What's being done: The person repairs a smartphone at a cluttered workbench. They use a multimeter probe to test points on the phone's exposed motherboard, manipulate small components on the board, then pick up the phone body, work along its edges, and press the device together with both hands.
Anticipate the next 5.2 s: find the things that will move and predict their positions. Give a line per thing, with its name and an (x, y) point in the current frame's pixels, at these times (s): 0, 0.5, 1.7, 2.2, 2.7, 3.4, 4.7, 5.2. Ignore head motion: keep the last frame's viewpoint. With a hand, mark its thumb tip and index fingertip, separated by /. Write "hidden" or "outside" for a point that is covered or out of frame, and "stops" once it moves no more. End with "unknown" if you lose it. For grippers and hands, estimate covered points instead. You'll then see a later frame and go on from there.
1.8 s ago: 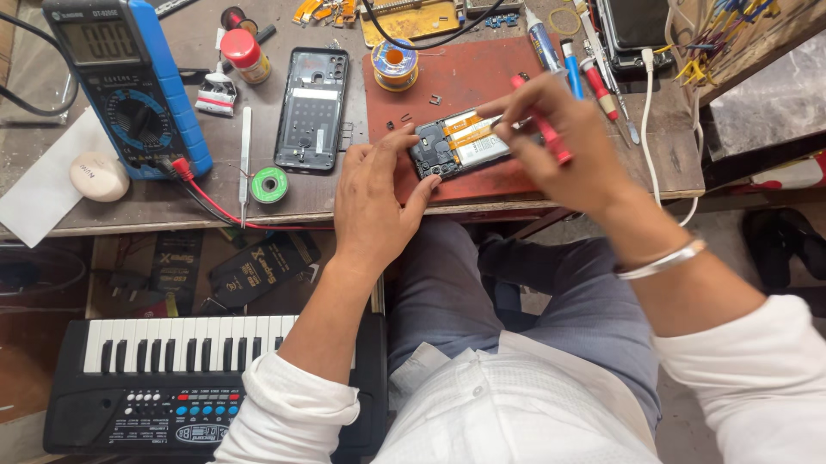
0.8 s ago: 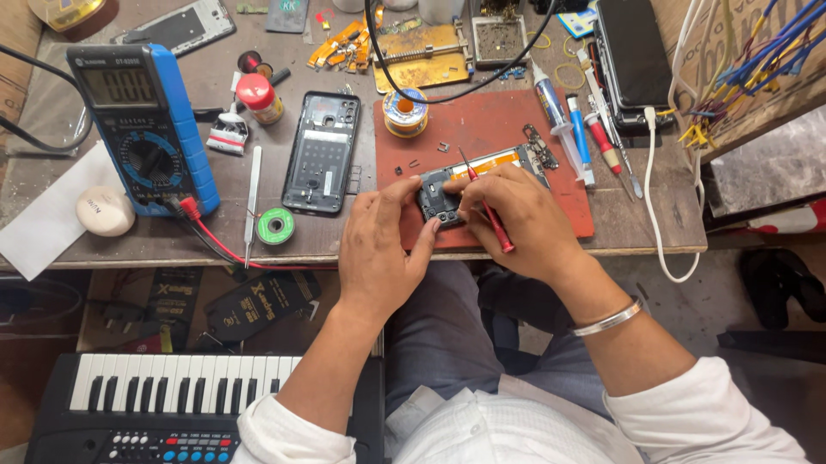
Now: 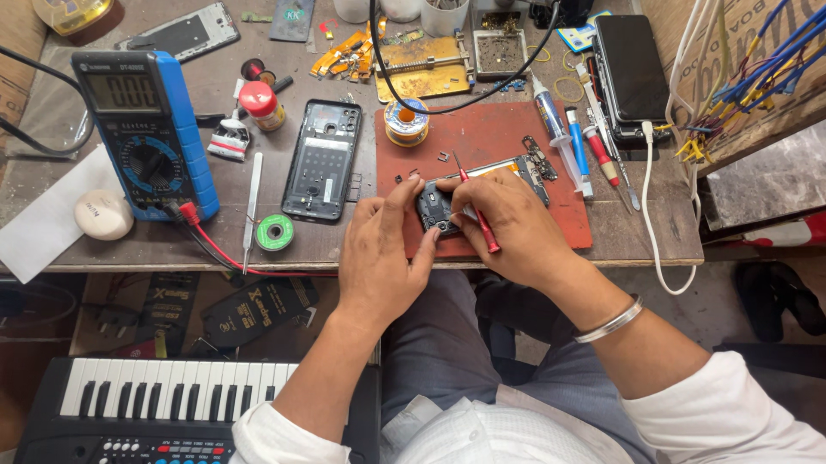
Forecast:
red precision screwdriver: (480, 219) (480, 216) (488, 232) (504, 210) (542, 180) (348, 150) (324, 140) (488, 145)
left hand: (435, 234)/(415, 175) (432, 235)/(422, 172) (413, 235)/(434, 193) (413, 225)/(420, 196) (410, 228)/(425, 190) (401, 234)/(395, 203) (403, 232)/(385, 192) (408, 227)/(417, 194)
right hand: (459, 226)/(462, 211) (463, 220)/(460, 203) (472, 228)/(461, 223) (482, 189)/(467, 185) (501, 178)/(493, 159) (327, 175)/(350, 86) (316, 170)/(316, 88) (462, 160)/(531, 91)

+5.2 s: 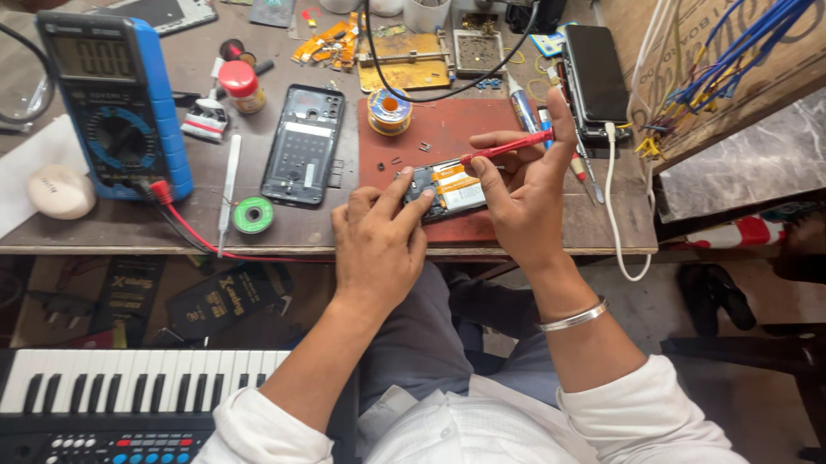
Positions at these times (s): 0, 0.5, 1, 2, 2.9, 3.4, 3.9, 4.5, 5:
red precision screwdriver: (503, 148) (492, 161) (485, 165) (448, 149) (436, 150) (442, 148) (454, 144) stops
left hand: (418, 227)/(429, 194) (421, 227)/(431, 196) (421, 229)/(431, 196) (418, 231)/(429, 197) (419, 226)/(404, 170) (420, 226)/(407, 171) (422, 225)/(409, 170) (423, 226)/(406, 169) (423, 226)/(403, 167)
right hand: (477, 163)/(548, 99) (469, 176)/(525, 116) (463, 179)/(512, 119) (417, 172)/(421, 107) (424, 175)/(424, 150) (429, 174)/(446, 100) (430, 174)/(450, 103) (429, 166)/(443, 98) (434, 176)/(442, 107)

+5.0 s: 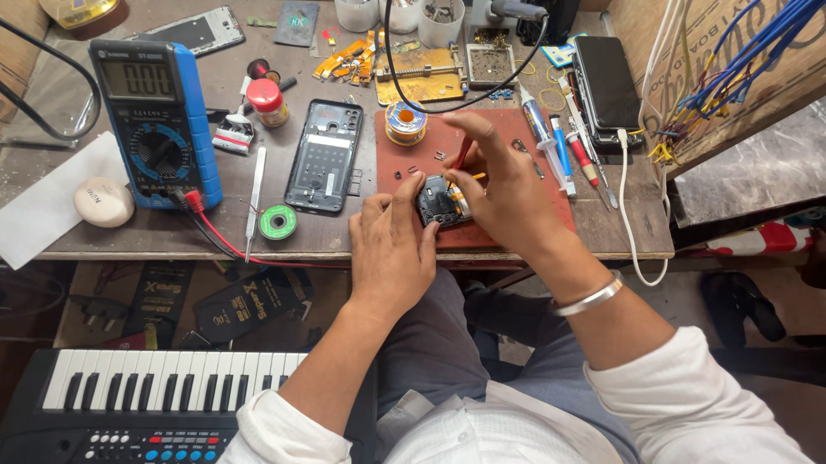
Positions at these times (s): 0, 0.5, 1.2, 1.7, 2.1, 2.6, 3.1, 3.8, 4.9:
red precision screwdriver: (462, 155) (462, 152) (476, 144) (345, 137) (341, 135) (345, 133) (349, 133) (469, 144) (462, 154)
left hand: (434, 229)/(414, 171) (434, 230)/(410, 169) (434, 227)/(424, 184) (434, 235)/(418, 206) (433, 235)/(417, 204) (433, 234)/(415, 203) (431, 234)/(412, 203) (431, 224)/(384, 167) (432, 225)/(393, 169)
right hand: (444, 180)/(451, 114) (443, 176)/(453, 116) (455, 164)/(480, 101) (337, 149)/(341, 111) (328, 144)/(331, 108) (332, 144)/(337, 108) (341, 143)/(347, 111) (463, 149)/(502, 100) (452, 164)/(475, 121)

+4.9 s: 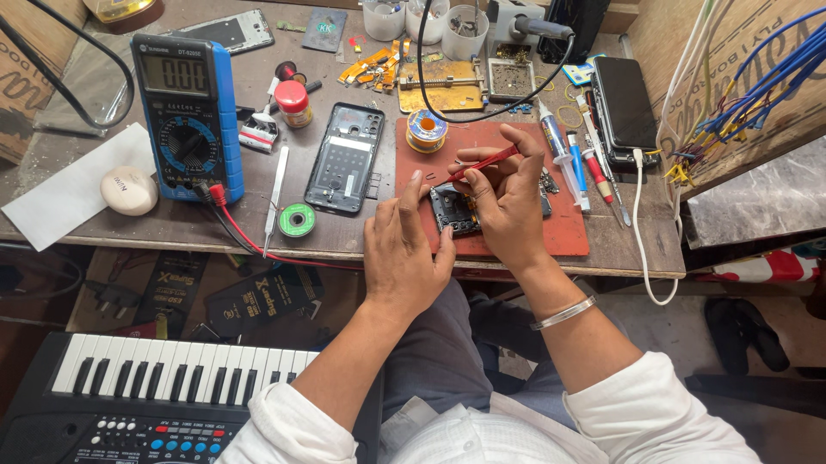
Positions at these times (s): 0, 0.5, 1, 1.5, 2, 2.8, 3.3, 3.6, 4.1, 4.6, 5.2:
red precision screwdriver: (483, 162) (478, 161) (438, 152) (437, 147) (444, 145) (440, 147) (447, 145) (443, 144) (443, 142) (376, 132) (367, 132)
left hand: (448, 232)/(414, 174) (451, 233)/(417, 172) (448, 232)/(413, 173) (448, 230)/(413, 172) (450, 230)/(414, 172) (451, 231)/(415, 172) (452, 231)/(417, 173) (453, 230)/(419, 169) (451, 228)/(425, 191) (452, 237)/(435, 211) (451, 238)/(427, 204)
right hand: (471, 172)/(498, 131) (463, 171)/(489, 123) (426, 171)/(429, 119) (426, 171)/(423, 111) (424, 167)/(433, 106) (429, 168)/(431, 112) (430, 163)/(434, 109) (432, 165)/(434, 110) (433, 164)/(432, 102) (370, 145)/(376, 107) (357, 145)/(358, 109)

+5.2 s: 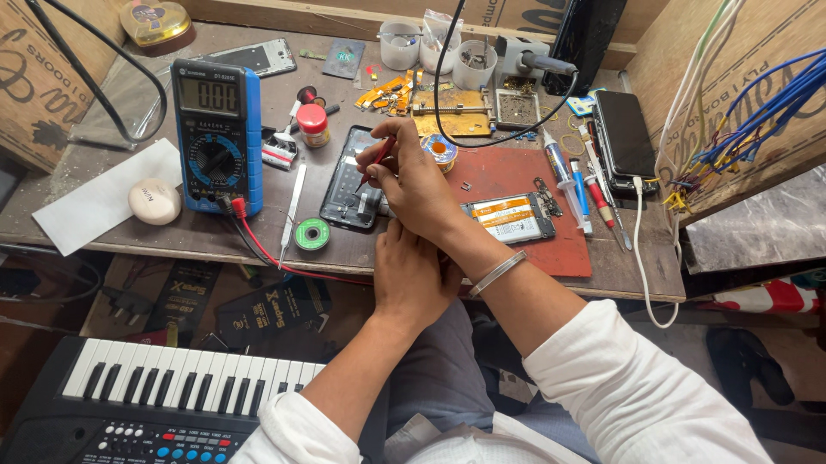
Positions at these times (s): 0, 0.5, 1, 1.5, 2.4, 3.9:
red precision screwdriver: (379, 156) (382, 155) (425, 158) (532, 210) (506, 229) (470, 221)
right hand: (370, 168)/(372, 135) (374, 167)/(380, 135) (418, 167)/(436, 128) (526, 214)/(567, 175) (497, 238)/(527, 201) (454, 241)/(460, 188)

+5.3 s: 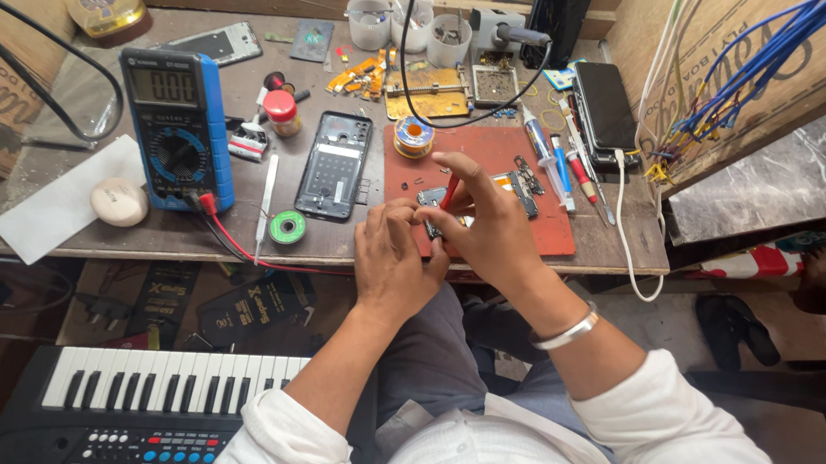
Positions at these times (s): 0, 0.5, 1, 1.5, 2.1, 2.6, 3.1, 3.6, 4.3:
red precision screwdriver: (448, 193) (444, 198) (446, 197) (448, 187) (355, 169) (364, 166) (464, 156) (510, 192) (514, 189)
left hand: (438, 243)/(418, 218) (439, 243)/(416, 217) (438, 244)/(417, 218) (439, 245)/(419, 216) (445, 251)/(424, 213) (443, 250)/(420, 206) (438, 244)/(419, 202) stops
right hand: (426, 214)/(438, 156) (432, 223)/(431, 170) (428, 215)/(431, 166) (440, 207)/(440, 149) (349, 185)/(342, 145) (357, 182)/(356, 142) (459, 162)/(486, 114) (502, 198)/(540, 158) (510, 194)/(553, 154)

